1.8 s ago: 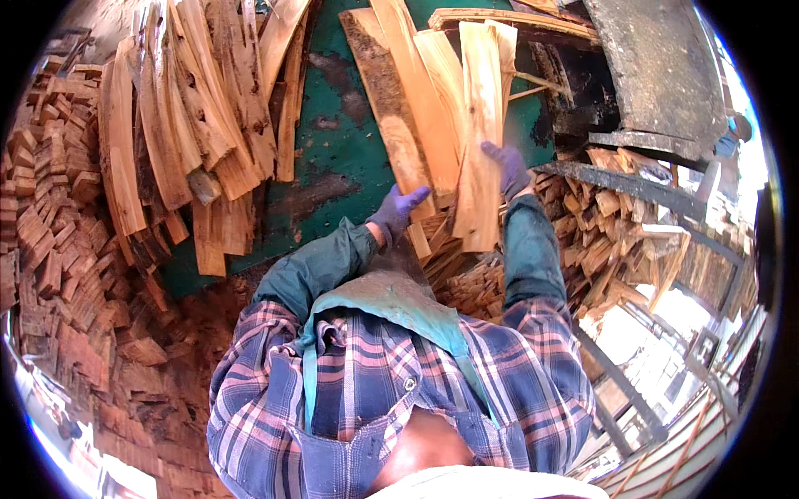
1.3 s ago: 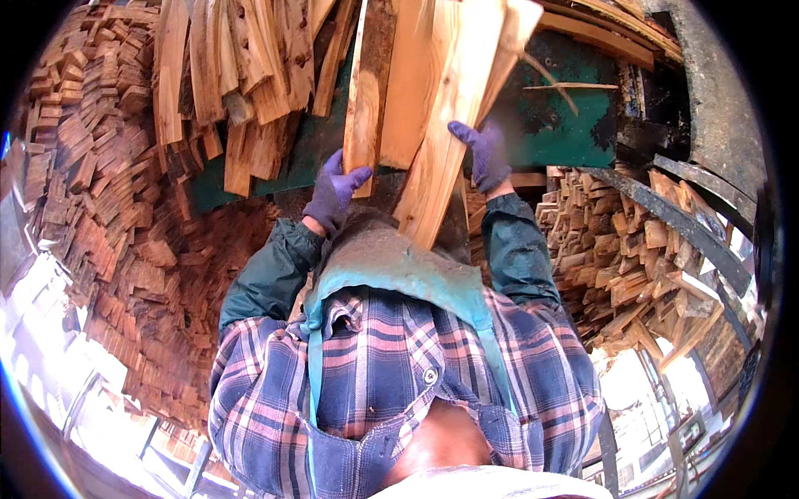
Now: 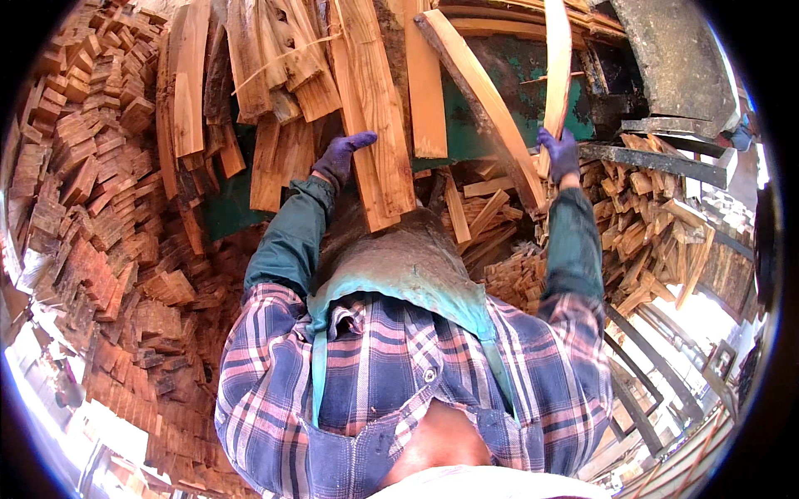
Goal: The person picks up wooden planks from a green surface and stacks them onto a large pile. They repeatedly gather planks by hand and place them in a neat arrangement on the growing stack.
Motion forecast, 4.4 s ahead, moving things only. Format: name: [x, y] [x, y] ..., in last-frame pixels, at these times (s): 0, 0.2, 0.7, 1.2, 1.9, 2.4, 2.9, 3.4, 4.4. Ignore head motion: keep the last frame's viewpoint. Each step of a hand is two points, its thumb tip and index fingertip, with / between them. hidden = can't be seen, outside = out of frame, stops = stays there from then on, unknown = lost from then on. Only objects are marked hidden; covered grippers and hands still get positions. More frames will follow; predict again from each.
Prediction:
bark-faced wooden plank: [393, 69] [393, 69] hidden hidden [410, 56] [428, 47] outside hidden hidden
wide grained wooden planks: [372, 112] [370, 110] [347, 121] [349, 118] [385, 81] [392, 77] [346, 46] [166, 1] outside
flat orange plank: [424, 81] [424, 81] [424, 81] [424, 81] [419, 34] [440, 6] outside hidden hidden
bark-edged narrow plank: [484, 106] [484, 106] [477, 117] [690, 172] [664, 235] hidden hidden hidden hidden
thin pale plank: [557, 75] [571, 68] [570, 107] stops
left hand: [366, 134]/[372, 133] [353, 136]/[363, 137] [337, 144]/[345, 141] [348, 151]/[357, 142] [382, 106]/[395, 104] [383, 79]/[391, 77] [376, 65]/[372, 48] unknown
right hand: [541, 131]/[543, 131] [506, 114]/[534, 98] [475, 168]/[486, 161] [632, 208]/[626, 204] [431, 83]/[425, 79] [459, 71]/[430, 77] [508, 64]/[471, 35] outside [427, 387]/[335, 405]

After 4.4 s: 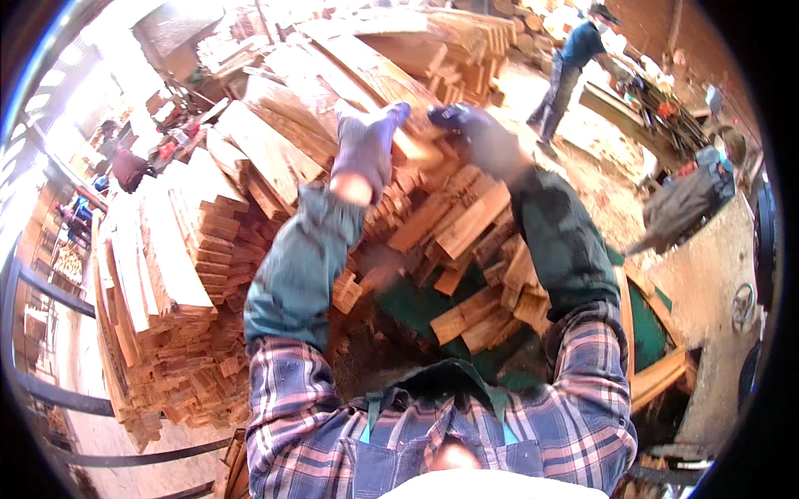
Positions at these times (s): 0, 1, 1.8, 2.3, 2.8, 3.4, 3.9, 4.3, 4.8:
thin pale plank: [583, 285] [583, 285] [618, 388] [581, 381] [615, 360] [608, 364] [589, 348] hidden hidden
bundle of orange planks: hidden [645, 440] [628, 349] [587, 333] [567, 323] [567, 323] [568, 330] [570, 337] [551, 328]
rough bark-covered plank: hidden hidden hidden hidden hidden hidden hidden [591, 309] [532, 322]
left hand: [393, 109]/[378, 109] outside [615, 364]/[619, 343] [587, 356]/[585, 328] [559, 282]/[565, 270] [512, 239]/[514, 222] [569, 336]/[561, 319] [581, 335]/[577, 315] [557, 303]/[553, 287]
right hand: [442, 131]/[429, 117] outside [605, 382]/[610, 388] [578, 379]/[572, 376] [608, 363]/[597, 362] [603, 371]/[590, 370] [589, 345]/[591, 344] [590, 334]/[577, 328] [582, 319]/[566, 312]

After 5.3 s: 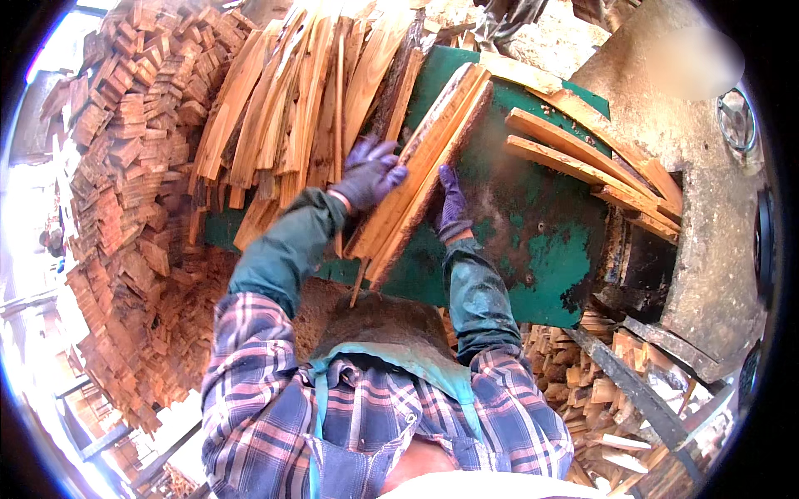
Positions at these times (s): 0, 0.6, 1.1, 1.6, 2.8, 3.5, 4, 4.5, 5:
bundle of orange planks: [418, 175] [418, 177] [413, 195] [419, 188] [257, 122] [87, 220] [227, 82] [413, 264] [525, 482]
dark red bark slab: hidden [452, 184] [461, 193] [321, 25] stops
rough bark-covered plank: [340, 112] [344, 161] [344, 161] [344, 161] hidden hidden hidden hidden hidden
pair of reddish flat planks: [568, 156] [568, 156] [568, 156] [568, 156] [568, 156] [568, 156] [568, 156] [568, 156] [439, 208]
left hand: [402, 170]/[389, 149] [414, 199]/[426, 199] [387, 229]/[399, 213] [399, 212]/[410, 192] [234, 225]/[217, 170] [89, 236]/[81, 225] [229, 171]/[201, 129] [344, 277]/[358, 261] [466, 262]/[486, 245]
right hand: [446, 167]/[436, 161] [434, 168]/[455, 159] [434, 160]/[444, 155] [399, 150]/[427, 125] [267, 164]/[268, 150] [82, 97]/[91, 80] [212, 122]/[217, 100] [404, 271]/[401, 250] outside/[543, 482]

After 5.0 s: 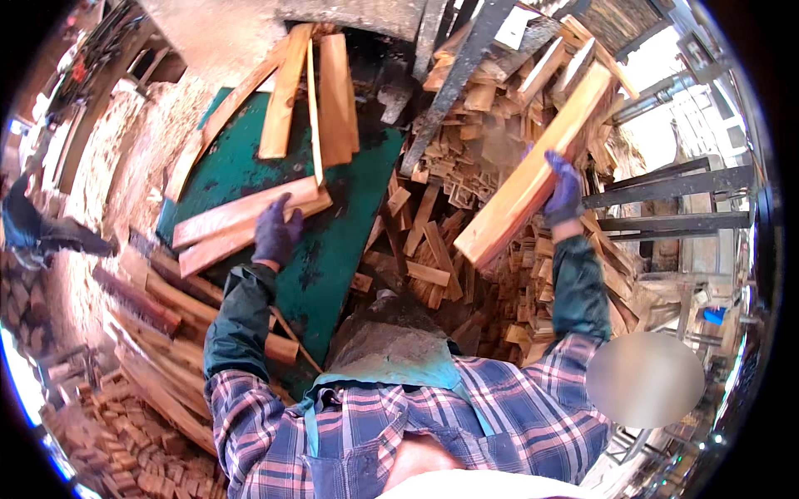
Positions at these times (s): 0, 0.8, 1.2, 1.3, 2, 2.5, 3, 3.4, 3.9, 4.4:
pair of reddish flat planks: [250, 225] [228, 271] [212, 249] stops
smooth tan plank: [337, 100] [337, 100] [330, 116] [329, 120] [266, 207] [273, 197] stops
pale yellow plank: [285, 94] [285, 94] [285, 94] [281, 76] [251, 216] [246, 214] [249, 201] [241, 197] [217, 204] [217, 204]
bunch of short wood slats: hidden hidden [286, 25] [286, 25] [286, 25] [285, 45] [276, 51] [279, 84] [166, 165] [188, 347]
left hand: [300, 212]/[290, 195] [289, 288]/[286, 286] [262, 140]/[248, 123] [273, 116]/[255, 98] [264, 219]/[249, 216] [259, 223]/[232, 213] [261, 227]/[238, 209] [255, 221]/[234, 208] [254, 168]/[221, 128] [230, 254]/[231, 246]
right hand: [550, 151]/[539, 149] [483, 185]/[474, 181] [323, 103]/[347, 89] [320, 108]/[344, 91] [272, 175]/[277, 177] [283, 31]/[312, 29] [302, 52]/[317, 45] [322, 100]/[335, 71] [254, 110]/[237, 128] [253, 282]/[252, 279]

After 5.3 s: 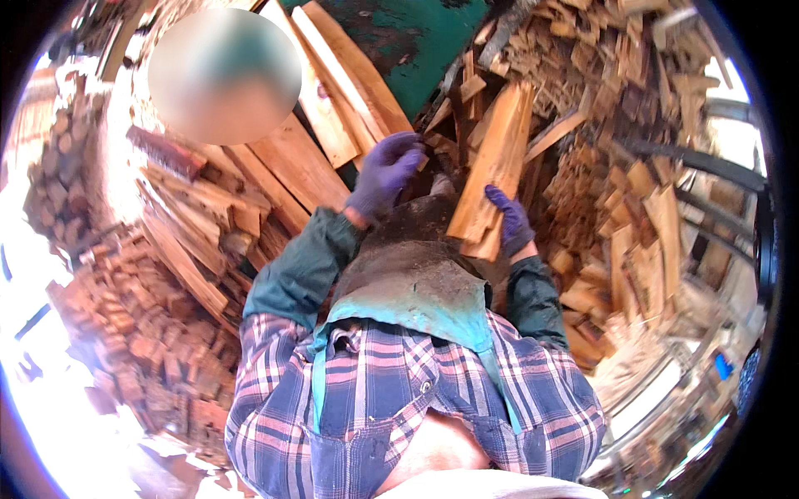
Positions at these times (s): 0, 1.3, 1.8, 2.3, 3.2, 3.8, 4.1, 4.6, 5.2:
pair of reddish flat planks: [293, 175] [293, 175] [293, 175] [293, 175] [293, 175] [293, 175] [293, 175] [293, 175] [263, 141]
smooth tan plank: [350, 75] [236, 112] hidden hidden hidden hidden hidden hidden hidden
pale yellow plank: [318, 100] [211, 137] [171, 297] [180, 258] [262, 71] [262, 71] [262, 71] [262, 71] [255, 105]
narrow light plank: hidden hidden [170, 196] [175, 170] [293, 68] [395, 80] [519, 104] [297, 64] [259, 104]
knotty tan plank: hidden hidden [124, 260] [124, 260] [152, 193] outside hidden hidden hidden
left hand: [411, 152]/[410, 137] [213, 135]/[210, 131] [177, 294]/[182, 283] [175, 263]/[189, 237] [203, 217]/[176, 222] [381, 104]/[358, 61] outside [300, 147]/[275, 135] [304, 139]/[287, 135]
right hand: [490, 191]/[482, 187] [254, 144]/[262, 136] [212, 223]/[207, 195] [207, 170]/[205, 149] [334, 99]/[332, 63] [402, 138]/[408, 110] [483, 161]/[507, 137] [378, 134]/[381, 96] [316, 101]/[310, 108]

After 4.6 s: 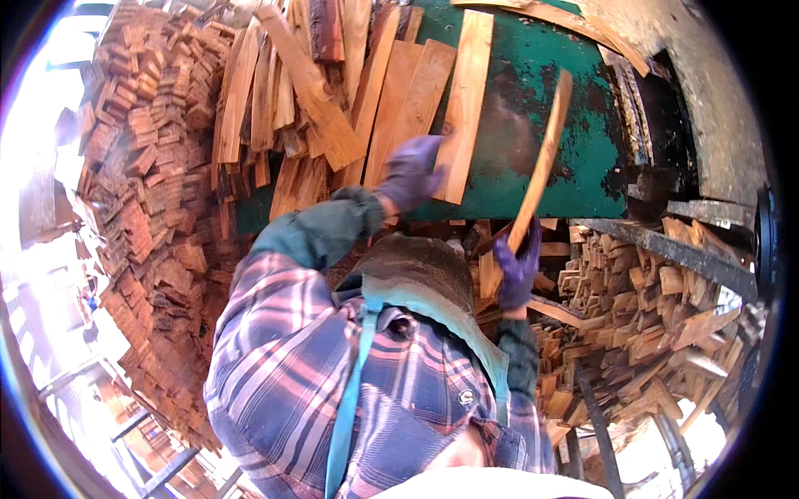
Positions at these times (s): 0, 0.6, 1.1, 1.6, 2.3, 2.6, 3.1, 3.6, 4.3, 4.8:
pair of reddish flat planks: [407, 106] [430, 123] [461, 133] [480, 135] [474, 113] [439, 92] [210, 144] [88, 279] hidden hidden
pale yellow plank: [464, 106] [460, 96] [475, 79] [514, 126] [491, 121] [453, 116] [208, 128] [85, 281] hidden hidden
narrow light plank: [542, 162] [473, 117] [524, 107] [524, 107] [524, 107] [522, 100] [156, 168] hidden hidden hidden
left hand: [451, 175]/[448, 144] [453, 164]/[444, 140] [473, 153]/[467, 144] [491, 143]/[473, 113] [492, 143]/[459, 114] [450, 127]/[454, 113] [226, 186]/[199, 167] [74, 286]/[68, 279] [122, 234]/[107, 228] [112, 185]/[93, 185]
right hand: [501, 241]/[529, 217] [496, 161]/[482, 149] [478, 143]/[510, 121] [517, 169]/[499, 169] [498, 175]/[530, 154] [514, 159]/[531, 142] [279, 211]/[259, 156] [76, 283]/[74, 270] [93, 184]/[96, 155] [75, 160]/[76, 138]

